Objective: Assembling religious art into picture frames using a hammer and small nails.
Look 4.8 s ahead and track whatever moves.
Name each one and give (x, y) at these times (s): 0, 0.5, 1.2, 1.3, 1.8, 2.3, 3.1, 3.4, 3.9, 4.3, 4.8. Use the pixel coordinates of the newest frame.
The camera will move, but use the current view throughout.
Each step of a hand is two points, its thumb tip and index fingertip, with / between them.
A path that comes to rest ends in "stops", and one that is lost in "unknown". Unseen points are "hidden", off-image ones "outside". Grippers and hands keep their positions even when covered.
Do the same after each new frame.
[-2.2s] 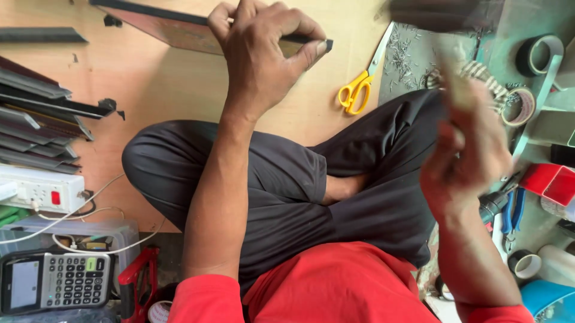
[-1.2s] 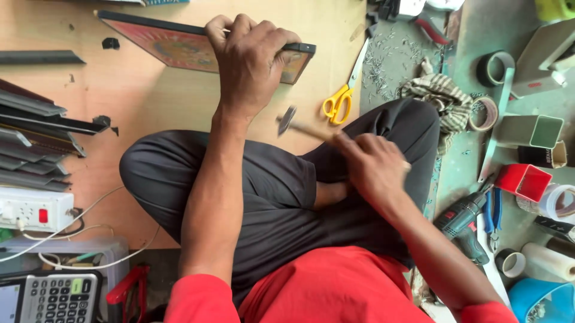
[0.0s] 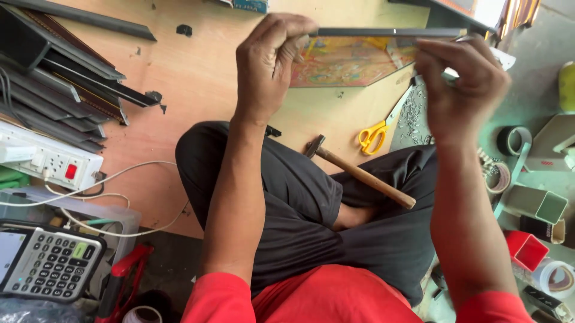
black-framed religious picture: (364, 56) (340, 55) (369, 53) (369, 56) (363, 58) (364, 55) (371, 59) (304, 60) (265, 48) (263, 46) (293, 52)
wooden-handled hammer: (359, 173) (359, 173) (359, 173) (359, 173) (436, 96) (433, 46) (379, 49) (353, 147) (352, 162) stops
left hand: (306, 33)/(316, 28) (307, 37)/(307, 28) (313, 38)/(310, 41) (315, 37)/(311, 42) (312, 37)/(310, 40) (313, 41)/(309, 41) (304, 48)/(299, 39) (229, 20)/(228, 8) (368, 79)/(333, 43) (365, 85)/(341, 48) (386, 87)/(365, 66)
right hand: (424, 59)/(422, 48) (322, 27)/(325, 24) (337, 91)/(329, 65) (332, 154)/(331, 117) (420, 139)/(419, 113) (413, 88)/(409, 51) (400, 91)/(395, 49) (352, 161)/(347, 144) (411, 77)/(422, 85) (407, 88)/(414, 87) (408, 64)/(419, 58)

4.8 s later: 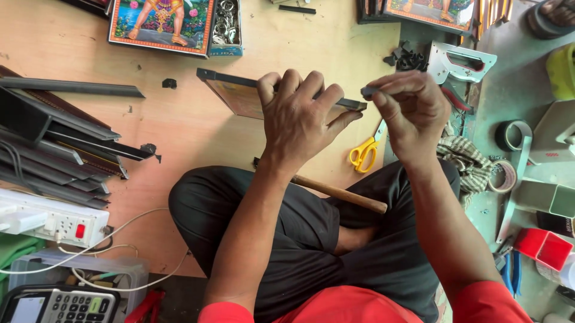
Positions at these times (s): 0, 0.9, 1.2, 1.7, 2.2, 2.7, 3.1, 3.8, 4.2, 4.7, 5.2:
black-framed religious picture: (265, 95) (297, 108) (295, 110) (283, 105) (287, 108) (283, 106) (285, 109) (281, 106) (279, 104) (283, 105) (285, 104)
wooden-handled hammer: (328, 189) (328, 189) (328, 189) (328, 189) (328, 189) (328, 189) (328, 189) (328, 189) (328, 189) (336, 182) (462, 128)
black plastic corner piece: (367, 92) (391, 115) (391, 120) (375, 115) (376, 121) (373, 120) (373, 123) (372, 115) (374, 116) (377, 117) (380, 119)
left hand: (359, 115)/(335, 98) (366, 112)/(395, 96) (361, 117)/(388, 104) (360, 119)/(368, 106) (387, 126)/(358, 112) (381, 127)/(363, 113) (382, 129)/(362, 115) (373, 119)/(370, 108) (375, 114)/(369, 109) (375, 119)/(369, 112) (375, 120)/(373, 113)
right hand: (375, 93)/(384, 87) (394, 136)/(408, 115) (399, 126)/(399, 121) (419, 112)/(419, 107) (409, 108)/(411, 110) (415, 126)/(421, 124) (399, 112)/(402, 116) (376, 119)/(379, 110) (382, 127)/(380, 111) (348, 187)/(341, 172) (449, 170)/(461, 153)

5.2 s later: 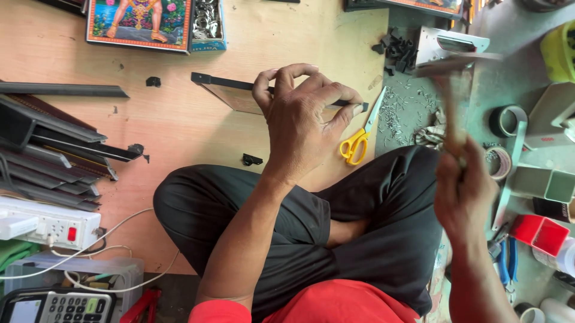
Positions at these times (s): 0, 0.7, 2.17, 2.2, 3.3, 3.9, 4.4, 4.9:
black-framed religious picture: (265, 95) (264, 98) (266, 92) (265, 95) (337, 88) (337, 87) (347, 83) (344, 83)
wooden-handled hammer: (452, 112) (433, 133) (478, 131) (467, 136) (323, 184) stops
black plastic corner piece: (364, 107) (361, 106) (360, 100) (361, 104) (262, 88) (270, 91) stops
left hand: (359, 108)/(356, 101) (356, 108)/(351, 103) (353, 107)/(350, 94) (353, 106)/(350, 93) (271, 94)/(267, 84) (268, 93)/(271, 83) (270, 97)/(269, 91) (271, 98)/(270, 89)
right hand: (439, 156)/(452, 138) (471, 163)/(483, 140) (479, 169)/(483, 143) (495, 171)/(504, 144) (383, 117)/(390, 111) (422, 88)/(421, 86) (295, 92)/(296, 83) (276, 91)/(279, 88)

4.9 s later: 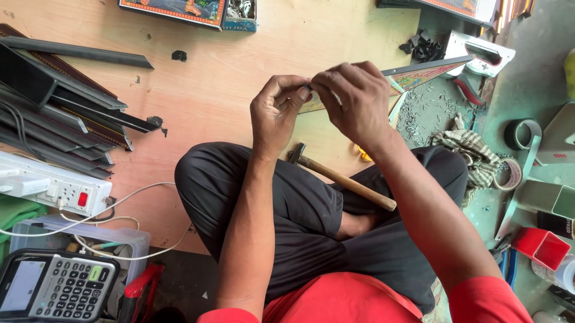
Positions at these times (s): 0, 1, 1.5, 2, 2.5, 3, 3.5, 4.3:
black-framed religious picture: (382, 83) (379, 90) (382, 89) (383, 89) (388, 86) (307, 84) (282, 88) (273, 80)
wooden-handled hammer: (341, 179) (346, 173) (369, 118) (359, 109) (370, 129) (353, 171) stops
black plastic corner piece: (307, 87) hidden hidden hidden (312, 89) (261, 74) (200, 56) (194, 48)
left hand: (307, 90)/(306, 82) (309, 93)/(309, 91) (309, 93)/(309, 92) (306, 95)/(304, 87) (313, 91)/(308, 81) (266, 78)/(270, 60) (335, 103)/(327, 92) (375, 110)/(348, 89)
right hand: (313, 84)/(316, 82) (356, 186)/(348, 164) (393, 150)/(394, 117) (398, 137)/(388, 104) (401, 155)/(396, 126) (423, 101)/(432, 88) (420, 76)/(422, 74) (377, 104)/(368, 86)

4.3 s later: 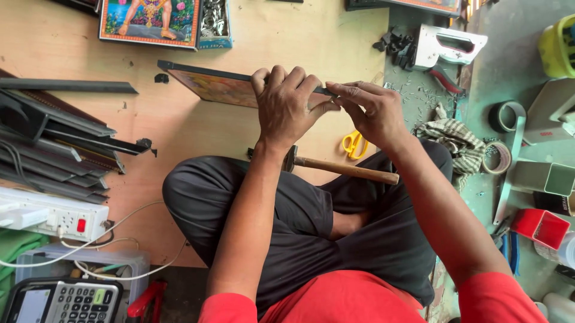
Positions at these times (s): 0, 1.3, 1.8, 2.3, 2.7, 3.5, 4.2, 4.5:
wooden-handled hammer: (338, 168) (338, 168) (338, 168) (338, 168) (338, 168) (375, 112) (434, 102) (378, 105)
left hand: (342, 103)/(315, 87) (337, 96)/(322, 86) (335, 96)/(320, 83) (334, 91)/(323, 86) (330, 92)/(325, 89) (332, 94)/(327, 90) (326, 93)/(324, 85) (325, 95)/(320, 88)
right hand: (345, 98)/(332, 82) (384, 81)/(384, 84) (333, 84)/(335, 82) (333, 96)/(330, 88) (339, 110)/(340, 84) (394, 139)/(395, 111) (426, 135)/(427, 110) (406, 134)/(400, 106)

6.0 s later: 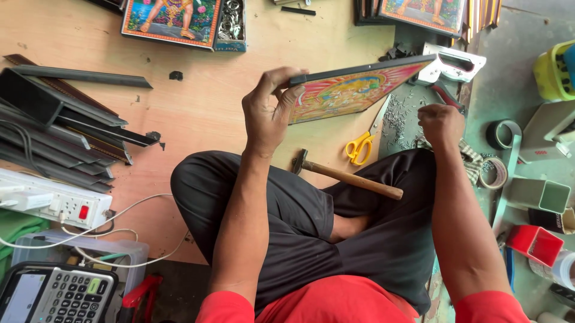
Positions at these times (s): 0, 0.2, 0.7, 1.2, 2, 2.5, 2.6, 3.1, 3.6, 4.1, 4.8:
black-framed religious picture: (350, 90) (357, 90) (347, 84) (341, 81) (348, 80) (348, 79) (346, 84) (347, 81) (348, 82) (277, 83) (270, 67)
wooden-handled hammer: (346, 178) (346, 178) (346, 178) (346, 178) (346, 178) (400, 124) (378, 103) (402, 63) (352, 65) (334, 163) (335, 142)
black plastic corner piece: (297, 80) (299, 80) (303, 80) (296, 79) hidden hidden hidden hidden (298, 80) (261, 67) (201, 45)
left hand: (303, 84)/(296, 68) (305, 88)/(305, 76) (297, 83)/(294, 66) (294, 83)/(295, 74) (298, 78)/(296, 77) (295, 78)/(295, 77) (299, 81)/(297, 81) (301, 81)/(298, 80) (297, 84)/(292, 76) (226, 55)/(219, 37) (350, 99)/(327, 59)
right hand: (421, 112)/(420, 110) (454, 98)/(452, 94) (319, 76)/(319, 65) (301, 72)/(302, 65) (336, 168)/(330, 142) (416, 156)/(408, 136) (403, 128)/(407, 104) (399, 112)/(387, 95) (413, 106)/(397, 86) (345, 174)/(345, 163) (380, 57)/(387, 52)

